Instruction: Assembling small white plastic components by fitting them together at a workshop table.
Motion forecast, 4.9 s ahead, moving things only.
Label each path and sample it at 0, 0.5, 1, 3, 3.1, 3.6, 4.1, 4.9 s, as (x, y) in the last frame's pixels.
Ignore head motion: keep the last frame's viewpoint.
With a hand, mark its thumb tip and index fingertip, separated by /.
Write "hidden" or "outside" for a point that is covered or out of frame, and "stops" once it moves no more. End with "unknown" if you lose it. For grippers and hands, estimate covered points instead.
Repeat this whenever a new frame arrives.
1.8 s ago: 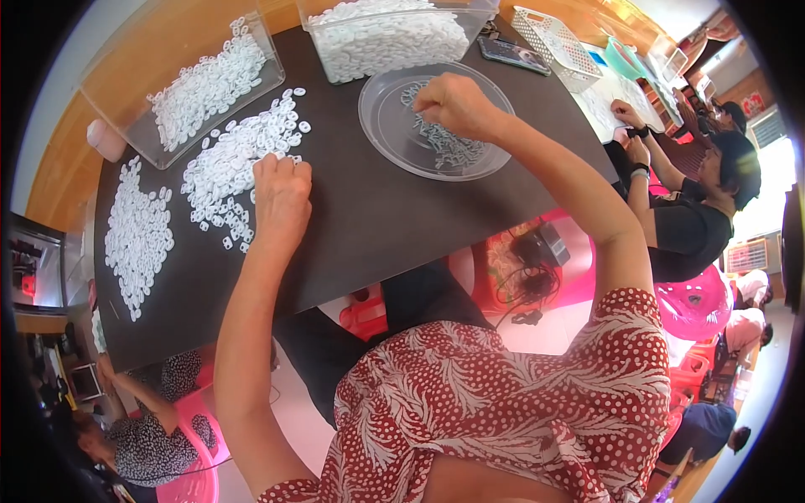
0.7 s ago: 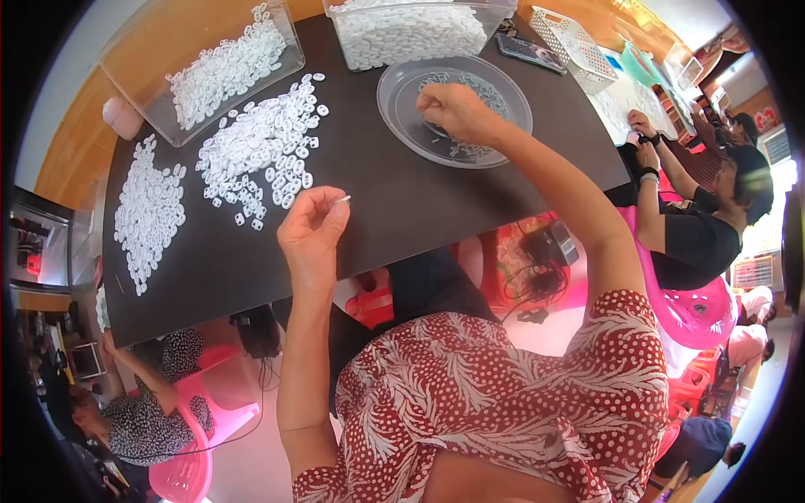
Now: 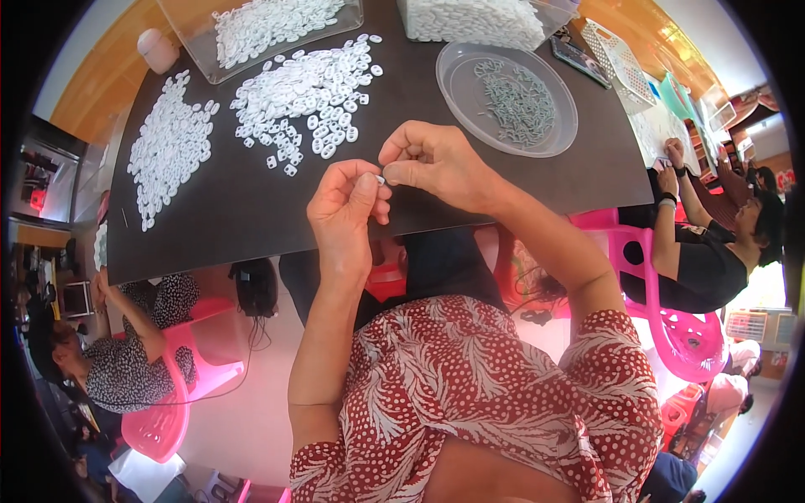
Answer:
small square white plastic piece: (379, 179) hidden hidden (351, 211) (349, 211) (351, 209) (339, 196) (348, 196)
small grey loop: (384, 175) hidden hidden (355, 205) (353, 207) (355, 204) (343, 190) (351, 188)
left hand: (371, 173)/(377, 172) (374, 186)/(373, 183) (374, 196)/(368, 188) (347, 214)/(346, 199) (348, 214)/(346, 199) (349, 210)/(346, 195) (334, 195)/(335, 181) (341, 193)/(342, 183)
right hand: (391, 173)/(386, 163) (384, 180)/(383, 173) (382, 185)/(380, 180) (365, 209)/(358, 192) (364, 209)/(358, 194) (364, 203)/(360, 192) (361, 129)/(370, 126) (365, 170)/(365, 165)

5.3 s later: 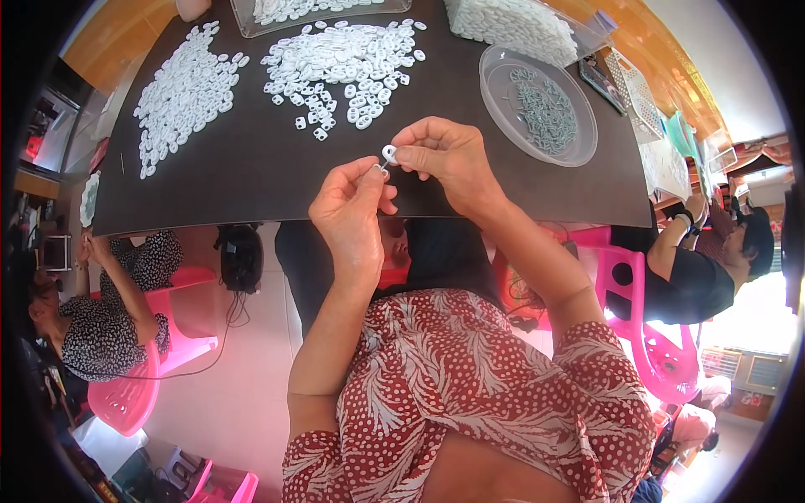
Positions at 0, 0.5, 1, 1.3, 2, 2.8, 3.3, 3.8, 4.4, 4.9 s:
small square white plastic piece: (381, 171) (378, 175) (381, 177) (380, 178) (383, 183) (388, 189) (388, 190) (395, 188) (400, 153) hidden
small grey loop: (384, 165) (382, 169) (380, 168) (379, 168) (384, 173) (388, 181) (386, 184) (395, 184) hidden hidden
oval white two-hole plastic piece: (390, 153) (387, 157) (382, 165) (381, 167) (384, 173) (388, 180) (386, 182) (395, 184) (401, 151) hidden
left hand: (377, 167)/(376, 161) (373, 171)/(374, 166) (376, 172)/(376, 166) (372, 173)/(371, 159) (369, 179)/(374, 160) (378, 184)/(378, 170) (371, 188)/(374, 172) (379, 192)/(385, 178) (386, 156)/(390, 146) (411, 97)/(414, 94)
right hand: (400, 153)/(398, 145) (396, 158)/(396, 152) (395, 164)/(393, 161) (392, 171)/(389, 164) (391, 189)/(393, 170) (395, 192)/(396, 170) (389, 196)/(394, 168) (394, 192)/(402, 172) (413, 152)/(415, 143) outside

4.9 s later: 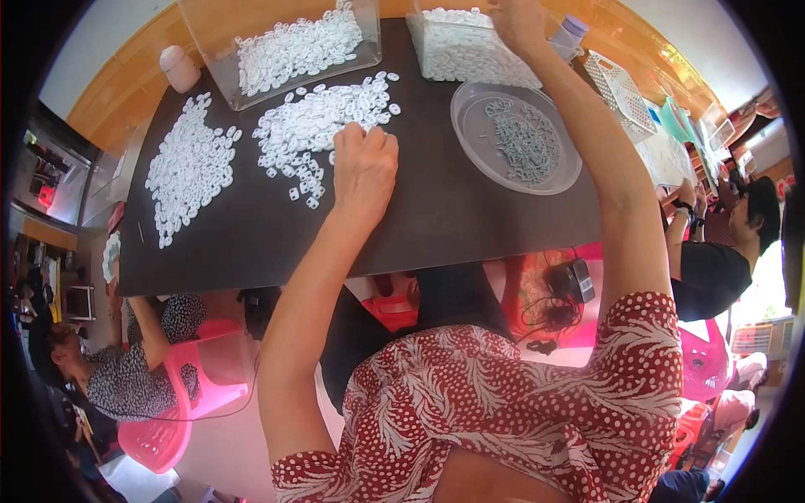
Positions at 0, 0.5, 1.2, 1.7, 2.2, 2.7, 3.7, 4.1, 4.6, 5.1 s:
small square white plastic piece: hidden hidden hidden (365, 202) (365, 221) (365, 227) (356, 230) (335, 230) (334, 232) (345, 234)
small grey loop: hidden hidden hidden (382, 201) (375, 223) (374, 227) (363, 232) (345, 229) (341, 232) (352, 230)
oval white two-hole plastic piece: hidden hidden hidden hidden hidden hidden hidden hidden (369, 201) (362, 218)
left hand: (383, 156)/(385, 153) (389, 152)/(391, 150) (364, 172)/(368, 168) (357, 198)/(364, 197) (361, 221)/(363, 216) (362, 226)/(364, 223) (355, 229)/(358, 228) (331, 229)/(334, 227) (330, 233)/(333, 230) (342, 234)/(344, 224)
right hand: (491, 9)/(491, 5) (485, 121)/(484, 114) (488, 132)/(492, 131) (397, 199)/(392, 192) (382, 223)/(381, 211) (381, 226)/(380, 212) (370, 225)/(371, 220) (356, 188)/(347, 183) (374, 201)/(363, 194) (368, 218)/(362, 207)

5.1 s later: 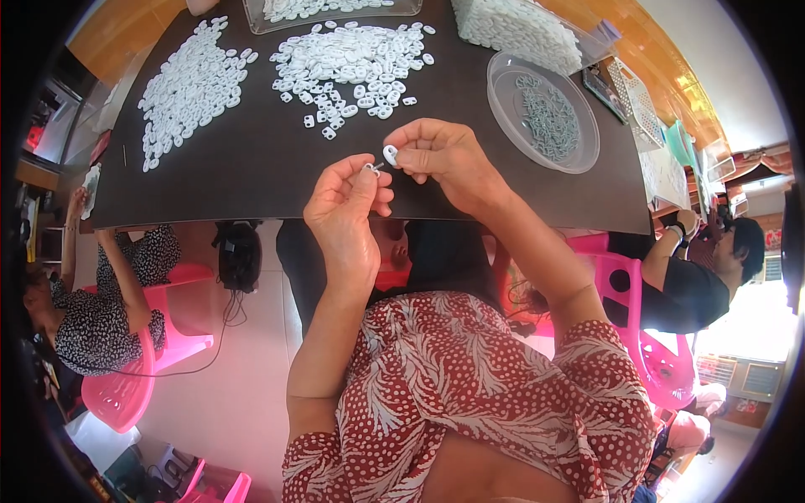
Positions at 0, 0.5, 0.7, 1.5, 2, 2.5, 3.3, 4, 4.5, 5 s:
small square white plastic piece: (370, 169) (370, 173) (366, 172) (378, 179) (376, 180) (375, 179) (391, 184) (384, 195) (388, 196) (384, 202)
small grey loop: (379, 165) (375, 170) (371, 169) (382, 172) (379, 170) (377, 170) (391, 174) (382, 186) (387, 188) (383, 193)
oval white two-hole plastic piece: (391, 155) (381, 163) (380, 166) (385, 162) (380, 169) (379, 170) (391, 174) (382, 184) (387, 188) (383, 193)
left hand: (368, 167)/(370, 157) (364, 170)/(365, 165) (361, 170)/(361, 165) (374, 176)/(374, 169) (373, 179)/(372, 169) (373, 178)/(370, 160) (376, 180)/(378, 161) (372, 186)/(371, 170) (377, 197)/(372, 172) (371, 204)/(371, 183)
right hand: (399, 155)/(392, 144) (390, 160)/(391, 153) (392, 164)/(393, 156) (399, 160)/(395, 154) (393, 168)/(389, 163) (390, 181)/(387, 170) (396, 191)/(399, 172) (393, 203)/(395, 180) (398, 203)/(398, 178) (390, 208)/(391, 178)

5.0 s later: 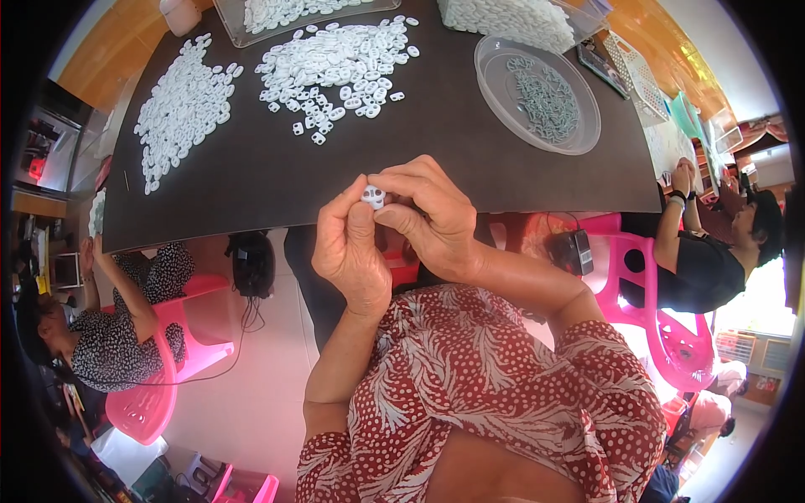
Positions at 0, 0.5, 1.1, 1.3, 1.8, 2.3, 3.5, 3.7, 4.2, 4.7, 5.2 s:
small square white plastic piece: (375, 202) (389, 193) (405, 173) (406, 181) (399, 197) hidden hidden hidden hidden hidden hidden
small grey loop: (374, 194) (389, 188) (406, 170) (406, 176) hidden hidden hidden hidden hidden hidden hidden
oval white two-hole plastic piece: (374, 194) (389, 188) (406, 170) (406, 176) (400, 194) hidden hidden hidden hidden hidden hidden
small square white plastic piece: hidden hidden hidden hidden hidden hidden hidden hidden (431, 146) (428, 167) (416, 168)
left hand: (362, 206)/(361, 185) (378, 196)/(379, 179) (392, 176)/(398, 163) (385, 183)/(393, 169) (387, 200)/(384, 183) (389, 111)/(400, 102) (391, 97)/(397, 95) (407, 113)/(415, 112) (428, 147)/(425, 139) (429, 167)/(426, 154) (413, 163)/(415, 165)
right hand: (383, 208)/(379, 178) (389, 198)/(395, 171) (408, 175)/(413, 156) (404, 182)/(412, 160) (396, 197)/(405, 177) (511, 8)/(512, 0) (530, 70)/(530, 65) (522, 98)/(520, 93) (526, 97)/(521, 91) (508, 111)/(507, 106) (512, 104)/(514, 102)

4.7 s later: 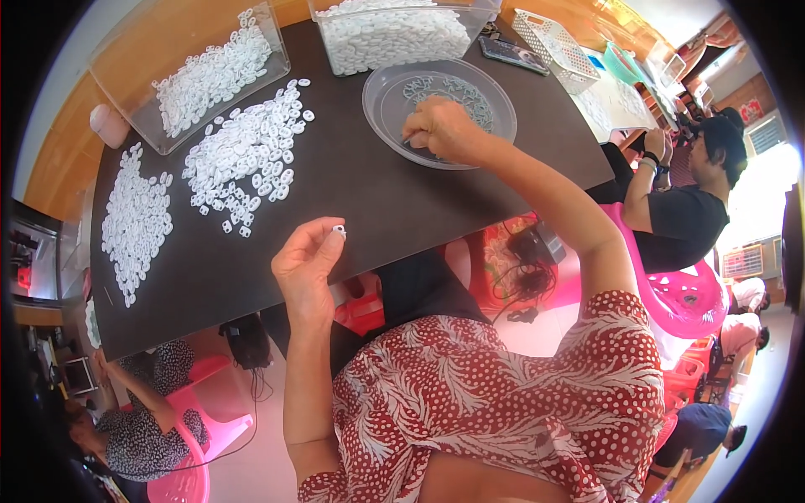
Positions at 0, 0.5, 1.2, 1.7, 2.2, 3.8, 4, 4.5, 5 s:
small square white plastic piece: (340, 231) (327, 237) (311, 256) (311, 261) (316, 265) (286, 257) (286, 255) (289, 252) (298, 256)
small grey loop: hidden (402, 135) (319, 255) (320, 260) (321, 262) (291, 253) (292, 252) (292, 246) (300, 248)
oval white two-hole plastic piece: hidden hidden hidden hidden hidden (293, 176) (298, 177) (303, 218) (298, 237)
left hand: (340, 232)/(335, 220) (322, 235)/(326, 235) (310, 256)/(313, 251) (310, 261)/(313, 258) (315, 267)/(318, 264) (280, 258)/(285, 253) (282, 257)/(284, 252) (284, 254)/(284, 244) (292, 255)/(292, 248)
right hand: (416, 140)/(413, 135) (409, 137)/(411, 133) (330, 250)/(325, 248) (327, 255)/(325, 252) (326, 262)/(322, 253) (300, 174)/(299, 166) (307, 179)/(309, 171) (309, 216)/(301, 210) (304, 238)/(297, 228)

